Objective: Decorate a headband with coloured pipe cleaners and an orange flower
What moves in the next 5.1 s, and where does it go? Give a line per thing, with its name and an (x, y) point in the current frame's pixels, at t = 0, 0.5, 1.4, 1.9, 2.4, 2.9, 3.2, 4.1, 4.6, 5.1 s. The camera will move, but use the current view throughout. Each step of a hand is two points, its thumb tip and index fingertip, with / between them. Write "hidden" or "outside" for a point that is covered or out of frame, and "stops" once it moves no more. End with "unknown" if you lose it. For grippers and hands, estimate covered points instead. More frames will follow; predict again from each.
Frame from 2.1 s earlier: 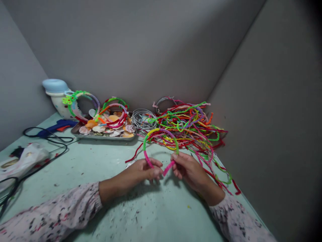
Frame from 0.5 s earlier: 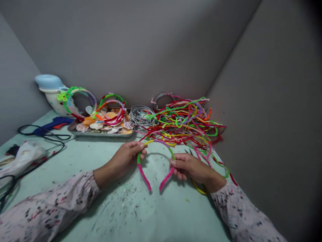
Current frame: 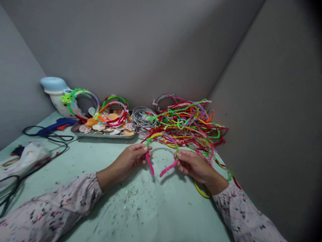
pink, green, yellow and purple wrapped headband: (163, 134) (162, 135) (168, 128) (164, 130) (162, 131) (161, 130) (157, 130) (160, 129) (160, 129) (165, 133)
scissors with yellow and red handles: (200, 189) (200, 189) (200, 189) (196, 178) (193, 171) (190, 165) (194, 159) (169, 168) (167, 168) (174, 163)
left hand: (150, 148)/(152, 149) (149, 149)/(151, 149) (160, 163)/(161, 159) (154, 156)/(154, 155) (153, 153)/(154, 154) (151, 153)/(152, 152) (149, 151)/(150, 151) (151, 154)/(151, 152) (151, 155)/(150, 153) (152, 156)/(150, 155)
right hand: (177, 154)/(176, 158) (174, 159)/(175, 162) (163, 162)/(160, 162) unknown

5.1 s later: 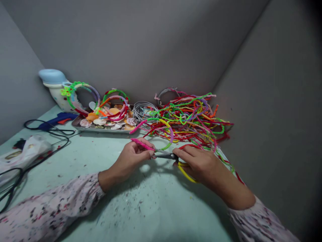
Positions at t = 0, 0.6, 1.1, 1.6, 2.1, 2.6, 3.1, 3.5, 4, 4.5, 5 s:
pink, green, yellow and purple wrapped headband: (169, 128) (170, 136) (161, 149) (165, 148) (167, 146) (160, 156) (162, 187) (165, 190) stops
scissors with yellow and red handles: (178, 159) (179, 161) (178, 162) (174, 164) (171, 166) (171, 166) (171, 164) (167, 166) (168, 166) (168, 167) (170, 169)
left hand: (155, 152)/(152, 150) (154, 153)/(151, 152) (154, 152)/(152, 150) (158, 158)/(152, 153) (156, 159)/(152, 153) (156, 156)/(151, 145) (153, 158)/(160, 150) (155, 157)/(161, 151) (156, 158)/(162, 152) (157, 159)/(162, 152) (156, 162)/(162, 152)
right hand: (181, 161)/(174, 153) (181, 163)/(173, 154) (176, 166)/(171, 154) (168, 174)/(168, 155) (165, 176)/(165, 156) (163, 173)/(166, 154) (175, 168)/(167, 153) (171, 173)/(163, 156) (171, 172)/(162, 155) (170, 171)/(162, 158) (165, 170)/(162, 158)

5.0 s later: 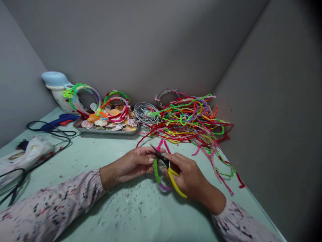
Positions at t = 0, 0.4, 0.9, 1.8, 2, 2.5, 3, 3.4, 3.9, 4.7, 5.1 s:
pink, green, yellow and purple wrapped headband: (166, 189) (166, 189) (166, 189) (167, 187) (167, 188) (167, 190) (167, 189) (167, 190) (168, 190) (165, 181) (165, 181)
scissors with yellow and red handles: (170, 168) (168, 168) (168, 168) (171, 167) (170, 167) (170, 168) (171, 168) (169, 168) (179, 165) (176, 165) (177, 163)
left hand: (156, 161)/(162, 152) (156, 159)/(163, 151) (156, 158)/(161, 152) (157, 158)/(161, 152) (157, 158)/(161, 152) (158, 161)/(162, 153) (157, 159)/(162, 152) (157, 160)/(163, 152) (157, 162)/(164, 152) (163, 169)/(168, 155) (164, 169)/(168, 153)
right hand: (165, 170)/(162, 158) (167, 172)/(162, 159) (172, 172)/(164, 159) (167, 171)/(164, 157) (169, 171)/(163, 158) (175, 171)/(165, 162) (167, 170)/(164, 159) (169, 171)/(163, 160) (167, 164)/(167, 156) (165, 171)/(164, 157) (165, 170)/(164, 157)

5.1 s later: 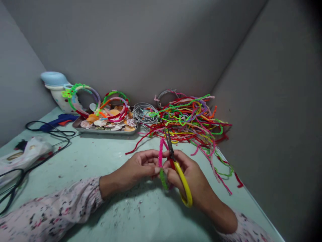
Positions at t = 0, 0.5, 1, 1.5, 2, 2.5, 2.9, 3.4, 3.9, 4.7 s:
pink, green, yellow and purple wrapped headband: (164, 182) (164, 178) (162, 164) (163, 164) (162, 165) (163, 169) (170, 180) (168, 186) (167, 190) (166, 192)
scissors with yellow and red handles: (176, 164) (175, 167) (173, 171) (174, 169) (172, 171) (177, 169) (178, 161) (172, 164) stops
left hand: (162, 169)/(167, 154) (162, 170)/(167, 156) (164, 172)/(166, 160) (163, 174)/(167, 159) (166, 175)/(168, 159) (163, 169)/(165, 150) (158, 163)/(163, 145) (157, 162)/(163, 148) (158, 164)/(166, 149) (157, 166)/(164, 150)
right hand: (164, 171)/(163, 157) (165, 171)/(162, 156) (168, 174)/(162, 155) (165, 172)/(163, 155) (165, 174)/(162, 155) (172, 170)/(167, 152) (184, 165)/(171, 153) (178, 167)/(166, 157) stops

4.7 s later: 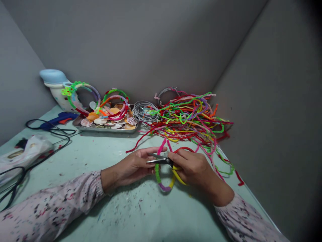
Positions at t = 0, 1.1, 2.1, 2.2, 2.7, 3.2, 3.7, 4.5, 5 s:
pink, green, yellow and purple wrapped headband: (167, 190) (166, 187) (165, 173) (164, 173) stops
scissors with yellow and red handles: (173, 164) (174, 164) (178, 160) stops
left hand: (158, 164)/(165, 148) (159, 164)/(165, 149) (164, 167)/(169, 147) (164, 167)/(169, 147) (164, 168)/(169, 149) (165, 169)/(169, 152) stops
right hand: (177, 163)/(168, 157) (177, 163)/(168, 158) (167, 165)/(166, 151) (167, 165)/(166, 151) (165, 167)/(165, 152) (165, 169)/(164, 154) stops

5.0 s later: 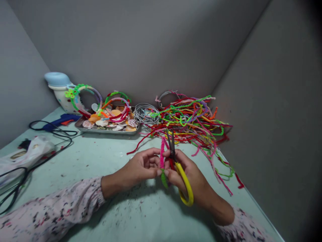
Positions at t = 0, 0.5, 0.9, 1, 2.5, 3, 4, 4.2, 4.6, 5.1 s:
pink, green, yellow and purple wrapped headband: (164, 179) (164, 180) (164, 179) (163, 178) (163, 178) (162, 175) (162, 173) (165, 169) (168, 165) (171, 185)
scissors with yellow and red handles: (176, 163) (175, 163) (175, 162) (175, 163) (174, 166) (175, 165) (175, 168) (178, 167) (187, 169) (190, 169)
left hand: (164, 174)/(168, 156) (164, 175)/(168, 156) (165, 174)/(167, 157) (165, 173)/(167, 157) (165, 175)/(164, 160) (163, 172)/(166, 158) (161, 170)/(160, 165) (160, 165)/(158, 161) (156, 158)/(155, 152) (154, 160)/(160, 154)
right hand: (164, 172)/(164, 158) (164, 174)/(163, 158) (164, 173)/(163, 158) (163, 172)/(163, 158) (163, 175)/(161, 160) (164, 172)/(162, 157) (165, 171)/(163, 157) (167, 174)/(167, 155) (178, 178)/(176, 161) (190, 176)/(177, 164)

